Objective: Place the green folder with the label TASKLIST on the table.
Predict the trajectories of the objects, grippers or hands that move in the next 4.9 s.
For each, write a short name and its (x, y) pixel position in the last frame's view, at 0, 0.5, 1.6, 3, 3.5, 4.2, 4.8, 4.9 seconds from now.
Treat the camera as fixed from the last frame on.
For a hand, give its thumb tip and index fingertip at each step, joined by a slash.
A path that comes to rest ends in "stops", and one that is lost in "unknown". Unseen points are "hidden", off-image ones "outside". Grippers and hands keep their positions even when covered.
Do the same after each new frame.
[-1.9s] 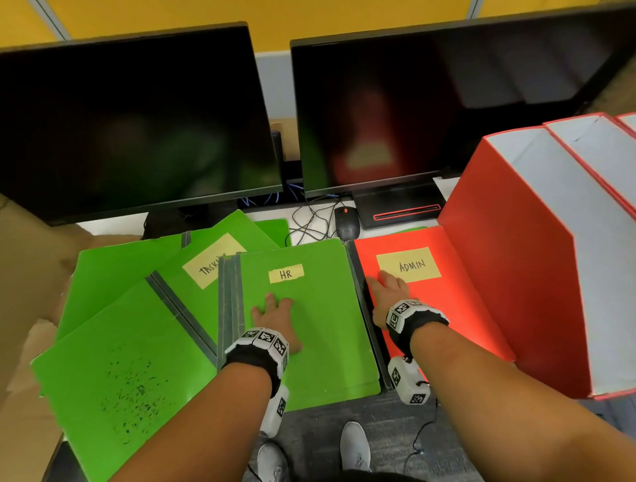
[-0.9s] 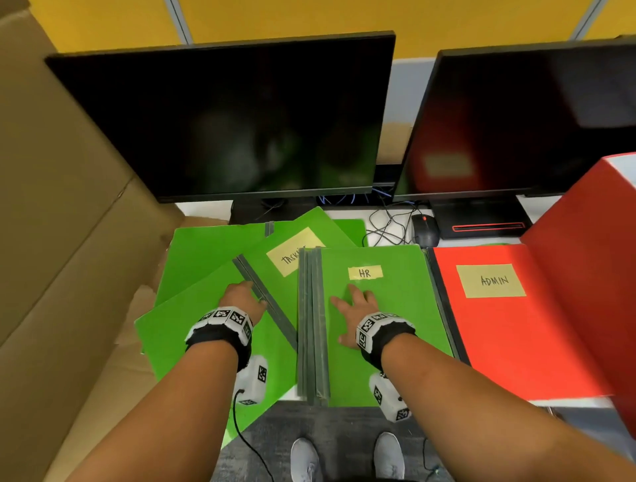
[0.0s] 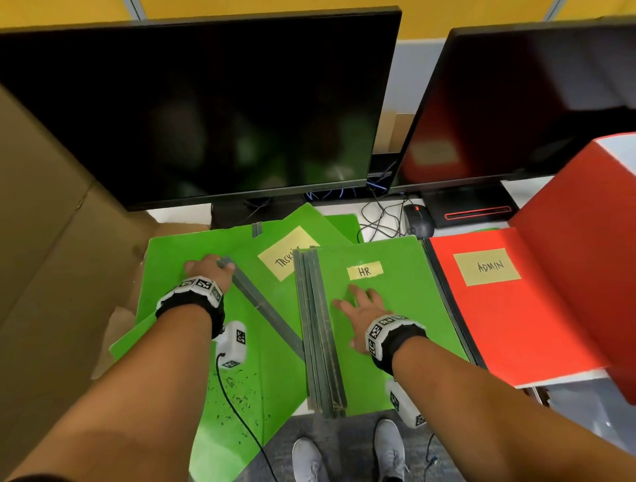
green TASKLIST folder: (263, 313) (251, 313) (251, 274) (375, 327) (384, 327) stops
green HR folder with small label: (184, 253) (184, 253) (184, 253) (184, 253) (258, 292) (264, 275) (253, 267) (247, 258)
left hand: (230, 264)/(214, 259) (206, 219)/(200, 233) (140, 208)/(118, 167) (296, 308)/(288, 293) (270, 323)/(258, 321) (275, 291)/(275, 300) (215, 248)/(212, 253) (193, 249)/(194, 233)
right hand: (360, 344)/(334, 303) (339, 318)/(336, 285) (318, 235)/(326, 211) (357, 340)/(338, 294) (373, 341)/(342, 297) (375, 340)/(342, 294) (332, 329)/(321, 301) (325, 331)/(321, 306)

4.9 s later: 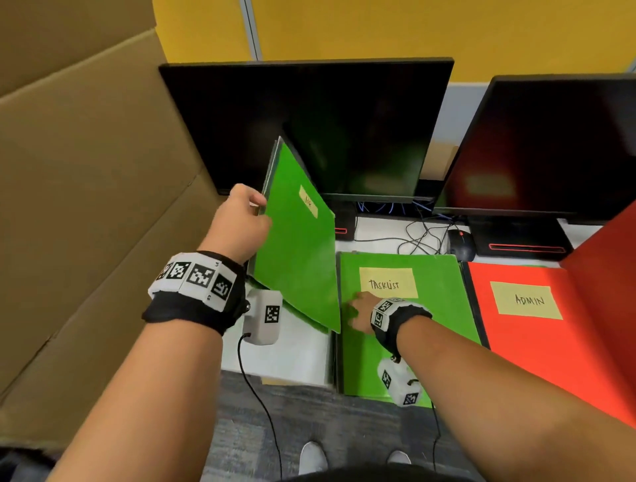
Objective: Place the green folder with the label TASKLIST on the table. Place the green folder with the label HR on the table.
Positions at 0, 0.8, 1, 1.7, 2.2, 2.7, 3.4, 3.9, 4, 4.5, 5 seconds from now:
green TASKLIST folder: (405, 323) (405, 323) (405, 323) (405, 323) (405, 323) (405, 323) (398, 312) (426, 304) (442, 304) (462, 305) (464, 306)
green HR folder with small label: (298, 238) (306, 292) (292, 298) (272, 296) (276, 296) (271, 300) stops
green HR folder with small label: (414, 338) (414, 338) (414, 338) (414, 338) (414, 338) (414, 338) (414, 338) (414, 338) (414, 322) (423, 322) (417, 319)
left hand: (264, 216)/(266, 204) (260, 315)/(257, 279) (240, 319)/(253, 294) (244, 330)/(241, 289) (277, 311)/(277, 281) (333, 315)/(325, 300) (337, 302)/(331, 294) (348, 313)/(341, 301) (362, 322)/(341, 303) (360, 324)/(333, 312) (341, 330)/(318, 313)
right hand: (350, 318)/(352, 299) (364, 292)/(369, 264) (350, 303)/(339, 285) (316, 311)/(321, 307) (338, 296)/(340, 279) (420, 316)/(422, 300) (437, 316)/(450, 306) (486, 291)/(478, 280) (502, 300)/(494, 287) (526, 309)/(512, 293) (530, 309)/(517, 293)

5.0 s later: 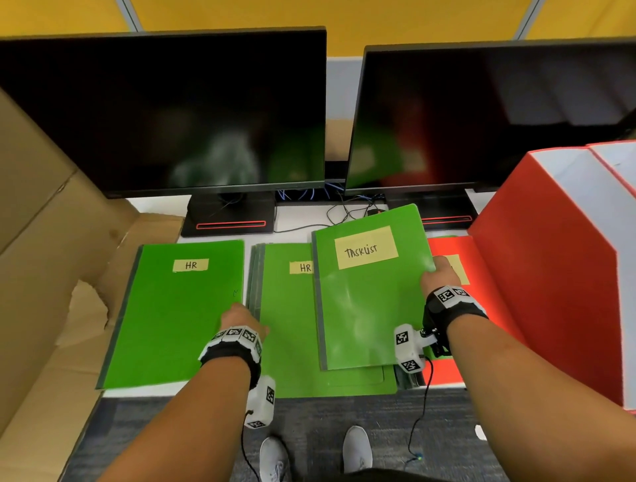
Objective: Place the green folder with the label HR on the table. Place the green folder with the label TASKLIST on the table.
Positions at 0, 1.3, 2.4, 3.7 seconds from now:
green TASKLIST folder: (374, 288) (304, 289) (277, 301) (233, 314)
green HR folder with small label: (298, 320) (170, 307) (96, 309) (96, 309)
green HR folder with small label: hidden (319, 382) (319, 382) (314, 289)
left hand: (264, 329)/(239, 316) (130, 320)/(110, 313) (228, 294)/(219, 287) (161, 321)/(158, 318)
right hand: (437, 281)/(427, 267) (370, 282)/(364, 269) (342, 281)/(345, 277) (363, 280)/(363, 267)

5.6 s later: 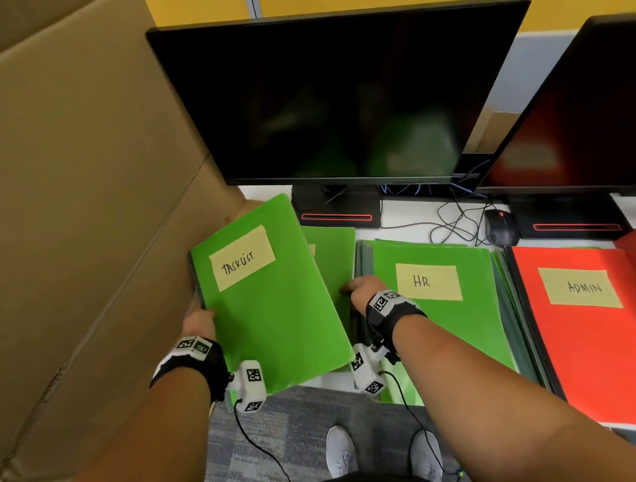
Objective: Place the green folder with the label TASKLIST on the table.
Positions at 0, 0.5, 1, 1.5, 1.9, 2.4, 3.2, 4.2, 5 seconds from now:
green TASKLIST folder: (270, 296) (288, 289) (355, 303) (422, 277) (456, 281) (445, 282) (419, 285) (333, 197) (336, 193)
green HR folder with small label: (333, 268) (342, 298) (342, 298) (342, 298) (342, 298) (342, 298) hidden hidden hidden
green HR folder with large label: (437, 316) (437, 316) (437, 316) (437, 316) (370, 332) (340, 294) (297, 295) (324, 310) (324, 310)
green folder with two-line TASK LIST label: hidden hidden hidden hidden hidden (420, 386) (420, 386) (420, 386) (419, 319)
left hand: (209, 314)/(206, 317) (224, 308)/(222, 309) (285, 298)/(282, 294) (340, 304)/(351, 303) (380, 328)/(358, 317) (305, 300)/(295, 276) (266, 305)/(257, 281) (306, 235)/(273, 227) (306, 229)/(278, 227)
right hand: (354, 295)/(343, 290) (361, 272)/(351, 273) (414, 274)/(410, 280) (495, 268)/(490, 253) (539, 277)/(524, 252) (530, 281)/(512, 258) (498, 285)/(492, 259) (460, 322)/(498, 309) (453, 318)/(489, 301)

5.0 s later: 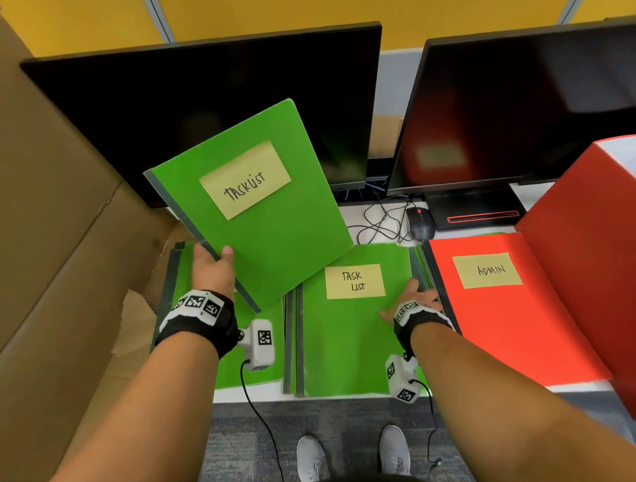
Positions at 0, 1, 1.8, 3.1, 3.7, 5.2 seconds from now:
green TASKLIST folder: (253, 207) (275, 247) (335, 242) (368, 302) (351, 253) (365, 305)
green folder with two-line TASK LIST label: (356, 318) (372, 276) hidden hidden hidden hidden
green folder with yellow label: hidden (375, 395) (375, 395) (319, 305) hidden hidden
left hand: (224, 245)/(198, 246) (224, 262)/(212, 260) (285, 257)/(271, 232) (286, 312)/(292, 303) (302, 266)/(295, 254) (310, 304)/(313, 308)
right hand: (381, 314)/(412, 293) (422, 262)/(421, 245) (392, 242)/(393, 215) (423, 294)/(425, 283) (410, 253)/(422, 228) (416, 309)/(421, 298)

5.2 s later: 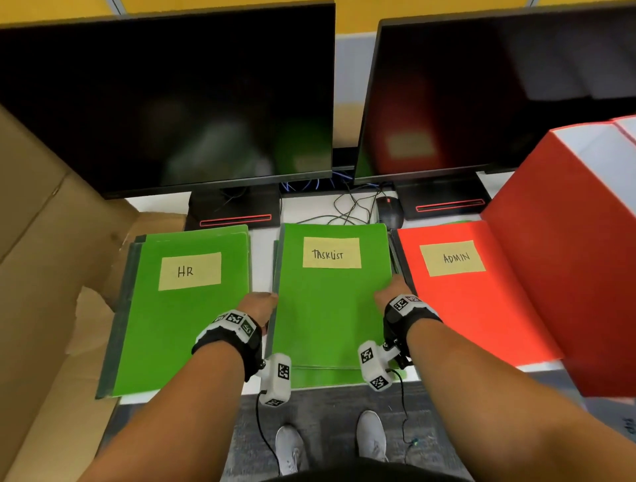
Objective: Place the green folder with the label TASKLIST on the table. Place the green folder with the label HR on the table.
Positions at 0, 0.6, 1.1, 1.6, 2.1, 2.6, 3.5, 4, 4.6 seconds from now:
green TASKLIST folder: (333, 295) (310, 230) (312, 232) (319, 268) (328, 303) (323, 303) (331, 292) stops
left hand: (276, 296)/(279, 300) (258, 259)/(253, 240) (259, 251)/(245, 221) (270, 270)/(248, 244) (270, 320)/(282, 288) (236, 302)/(238, 275) (116, 333)/(112, 319) (111, 329)/(114, 333) (121, 318)/(118, 319)
right hand: (382, 297)/(388, 287) (365, 237)/(372, 220) (368, 237)/(374, 215) (375, 258)/(386, 230) (378, 304)/(369, 285) (344, 288)/(338, 272) (243, 296)/(253, 289) (243, 298)/(250, 294) (249, 281)/(260, 271)

